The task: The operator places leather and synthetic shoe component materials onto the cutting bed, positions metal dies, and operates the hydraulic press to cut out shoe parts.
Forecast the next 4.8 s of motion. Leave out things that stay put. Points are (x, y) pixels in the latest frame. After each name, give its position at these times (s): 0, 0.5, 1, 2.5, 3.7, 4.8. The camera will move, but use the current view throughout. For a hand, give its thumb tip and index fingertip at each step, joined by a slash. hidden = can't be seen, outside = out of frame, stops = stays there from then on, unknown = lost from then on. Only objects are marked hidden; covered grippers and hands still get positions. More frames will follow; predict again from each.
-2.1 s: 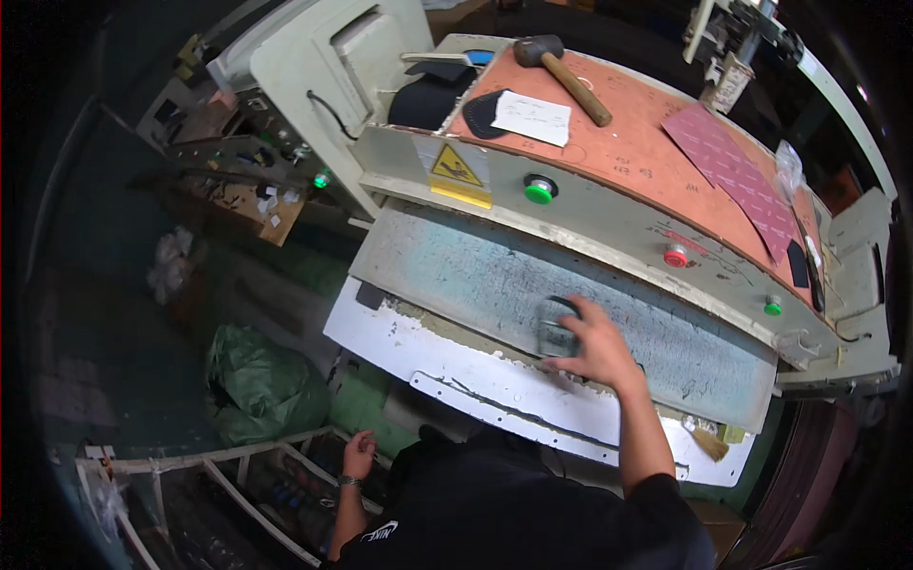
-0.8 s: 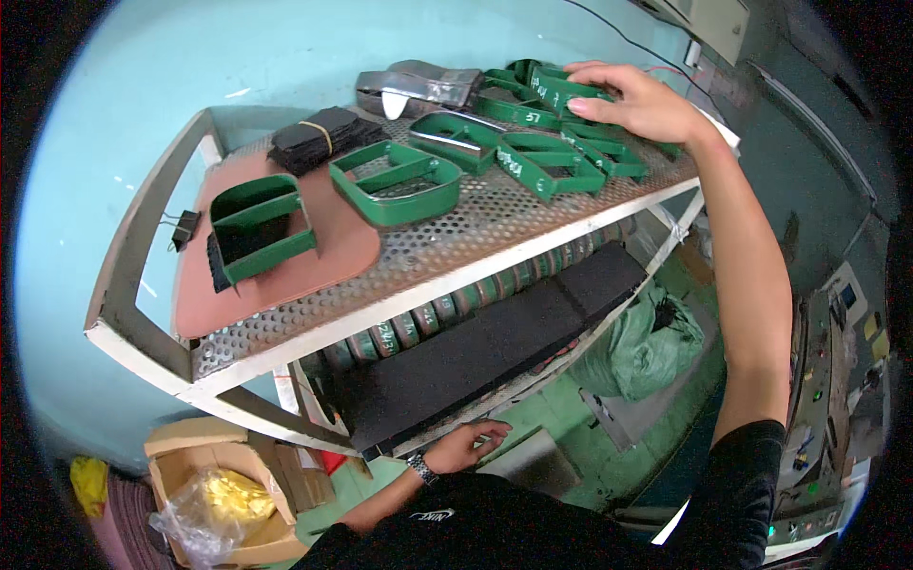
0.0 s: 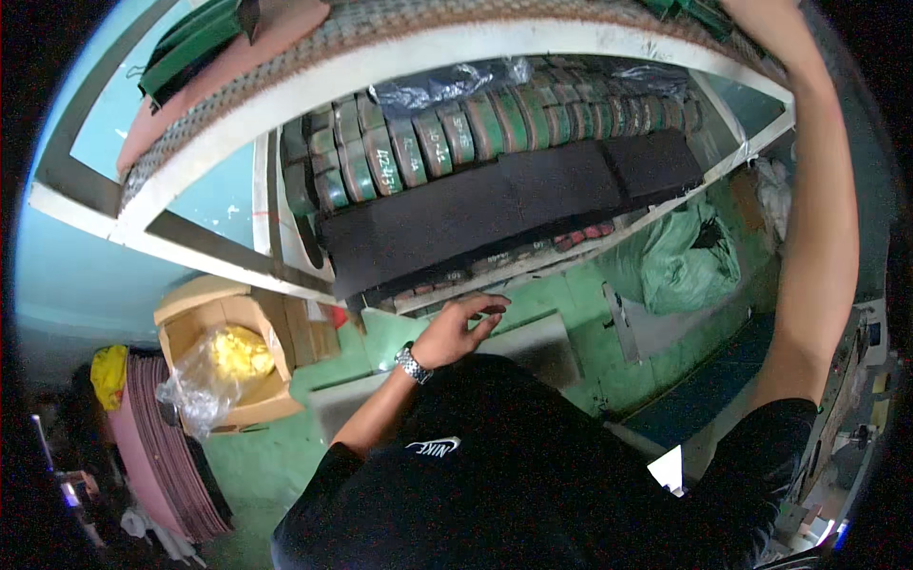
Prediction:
dark gray fabric strip: (492, 207) (492, 207) (488, 198) (644, 290) (216, 355) (247, 351)
bundle of long black fabric strips: hidden hidden hidden (512, 199) (512, 199) (539, 206)
left hand: (497, 322)/(506, 307) (439, 300)/(442, 284) (394, 255)/(417, 255) (573, 321)/(577, 231) (201, 379)/(216, 374) (376, 233)/(378, 240)
right hand: outside (650, 166)/(656, 157) (600, 163)/(620, 153) unknown

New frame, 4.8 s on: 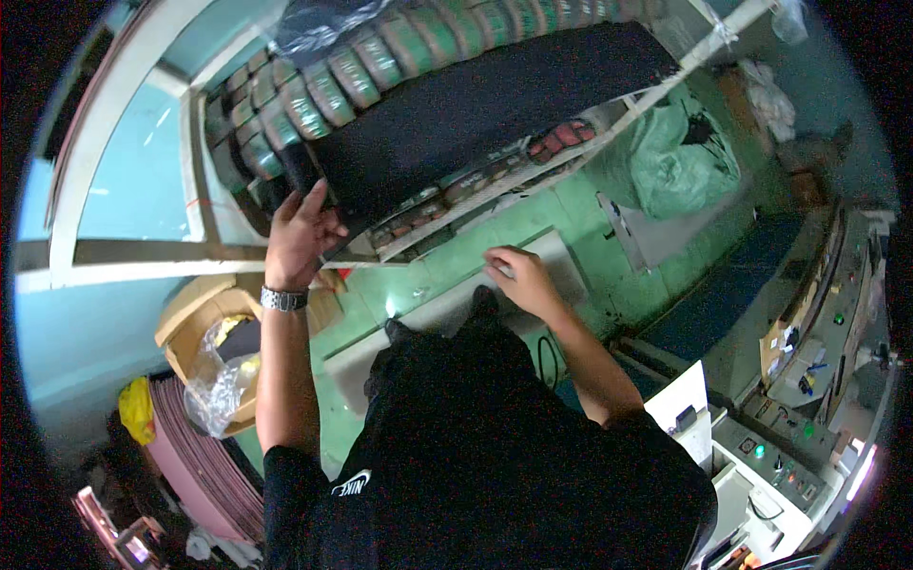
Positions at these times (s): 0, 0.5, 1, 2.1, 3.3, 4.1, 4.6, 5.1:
bundle of long black fabric strips: (478, 118) (529, 153) (610, 295) (545, 563) (521, 520) (526, 535) (542, 524) (541, 526)
tan rubber band: hidden (400, 296) (662, 163) (655, 478) (641, 504) (641, 504) (641, 504) (639, 496)
left hand: (318, 188)/(325, 195) (422, 333)/(421, 311) (505, 179)/(564, 233) (614, 499)/(630, 499) (618, 446)/(618, 441) (656, 455)/(670, 448) (636, 477)/(645, 472) (639, 476)/(648, 475)
right hand: (487, 270)/(489, 255) (533, 175)/(524, 158) (568, 396)/(591, 360) outside (390, 558)/(376, 557) (392, 559)/(382, 557) (487, 550)/(485, 557) (487, 551)/(484, 558)

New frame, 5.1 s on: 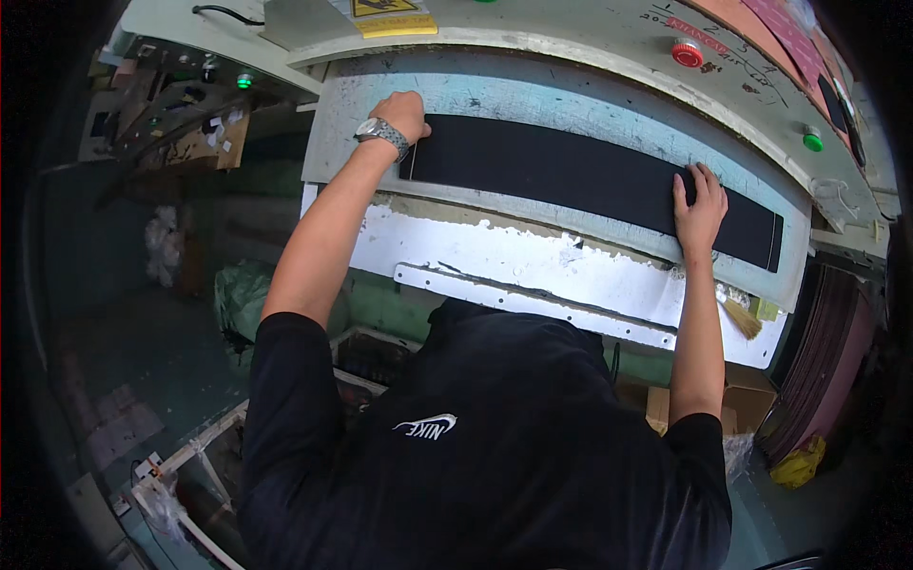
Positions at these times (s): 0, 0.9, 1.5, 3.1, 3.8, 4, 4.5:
bundle of long black fabric strips: (585, 172) (586, 172) (591, 174) (624, 158) (616, 160) (610, 159) (622, 162)
tan rubber band: (414, 160) (413, 155) (411, 155) (390, 220) (390, 220) (390, 220) hidden
left hand: (422, 133)/(411, 120) (416, 127)/(409, 122) (418, 122)/(408, 110) (365, 128)/(359, 109) (399, 105)/(397, 105) (403, 112)/(386, 103) (430, 157)/(470, 103)
right hand: (677, 181)/(691, 169) (676, 178)/(689, 166) (675, 179)/(689, 166) (790, 260)/(793, 253) (778, 223)/(776, 223) (771, 222)/(779, 219) (719, 231)/(714, 160)

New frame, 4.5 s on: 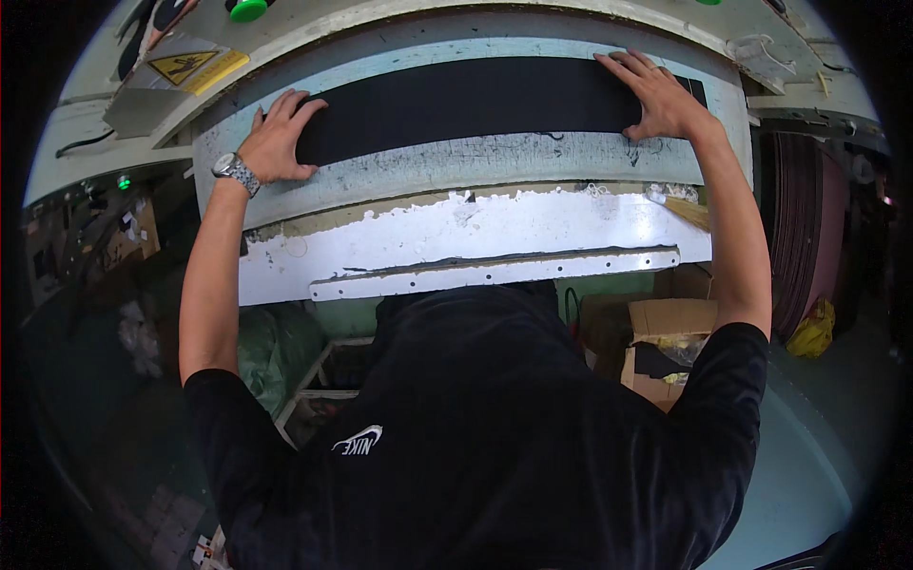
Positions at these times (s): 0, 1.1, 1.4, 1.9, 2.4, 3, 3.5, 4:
bundle of long black fabric strips: (492, 97) (450, 93) (409, 101) stops
left hand: (304, 172)/(321, 104) (321, 194)/(314, 122) (369, 259)/(361, 264) (373, 395)/(385, 399) (392, 464)/(394, 454) (415, 475)/(413, 467) (416, 469)/(413, 461) (407, 468)/(404, 460)
right hand: (636, 131)/(600, 58) (598, 120)/(567, 66) (497, 152)/(475, 145) (281, 481)/(272, 492) outside outside outside outside

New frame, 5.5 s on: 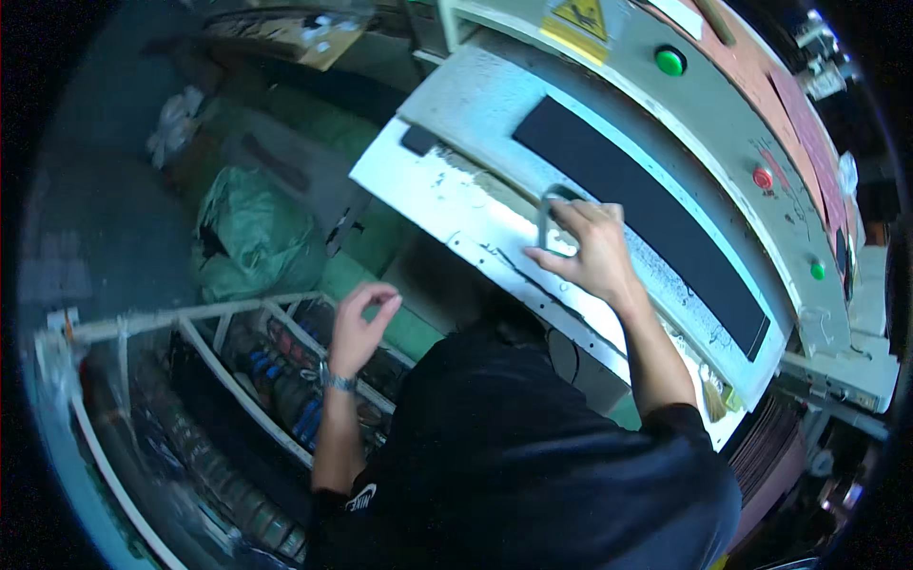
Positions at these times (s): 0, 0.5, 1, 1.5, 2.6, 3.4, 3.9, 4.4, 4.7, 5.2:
green metal cutting die marked 10: (565, 224) (549, 273) (547, 281) (556, 263) (578, 148) stops
left hand: (396, 302)/(393, 297) (511, 164)/(537, 123) (511, 162)/(568, 125) (514, 162)/(556, 127) (288, 259)/(302, 255) (257, 303)/(274, 302) (257, 314)/(276, 319) (264, 322)/(284, 334) (298, 279)/(320, 289) (516, 156)/(540, 124)
right hand: (531, 260)/(548, 216) (519, 311)/(540, 262) (517, 320)/(545, 270) (542, 301)/(558, 253) (425, 463)/(420, 473) (438, 499)/(448, 504) (440, 512)/(451, 508) (550, 347)/(560, 340) (571, 197)/(597, 159) (576, 192)/(602, 158)

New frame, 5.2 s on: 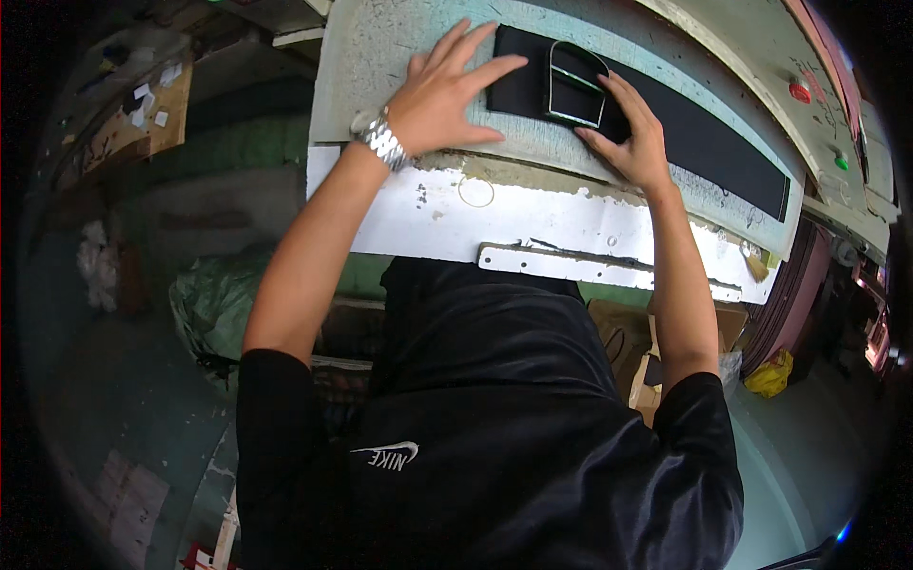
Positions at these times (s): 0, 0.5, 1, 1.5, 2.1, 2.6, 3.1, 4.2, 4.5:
green metal cutting die marked 10: (576, 84) (573, 85) (577, 87) (545, 78) (536, 80) (536, 78) (533, 78) (530, 79) (525, 76)
left hand: (495, 119)/(510, 67) (500, 121)/(530, 67) (490, 121)/(501, 80) (491, 118)/(492, 83) (490, 120)/(491, 83) (492, 120)/(497, 58) (484, 120)/(493, 60) (483, 124)/(487, 60) (481, 116)/(484, 59)
right hand: (583, 131)/(601, 80) (583, 134)/(598, 82) (585, 134)/(595, 86) (559, 131)/(569, 77) (552, 129)/(559, 78) (552, 129)/(559, 77) (552, 124)/(555, 72) (557, 129)/(562, 70) unknown

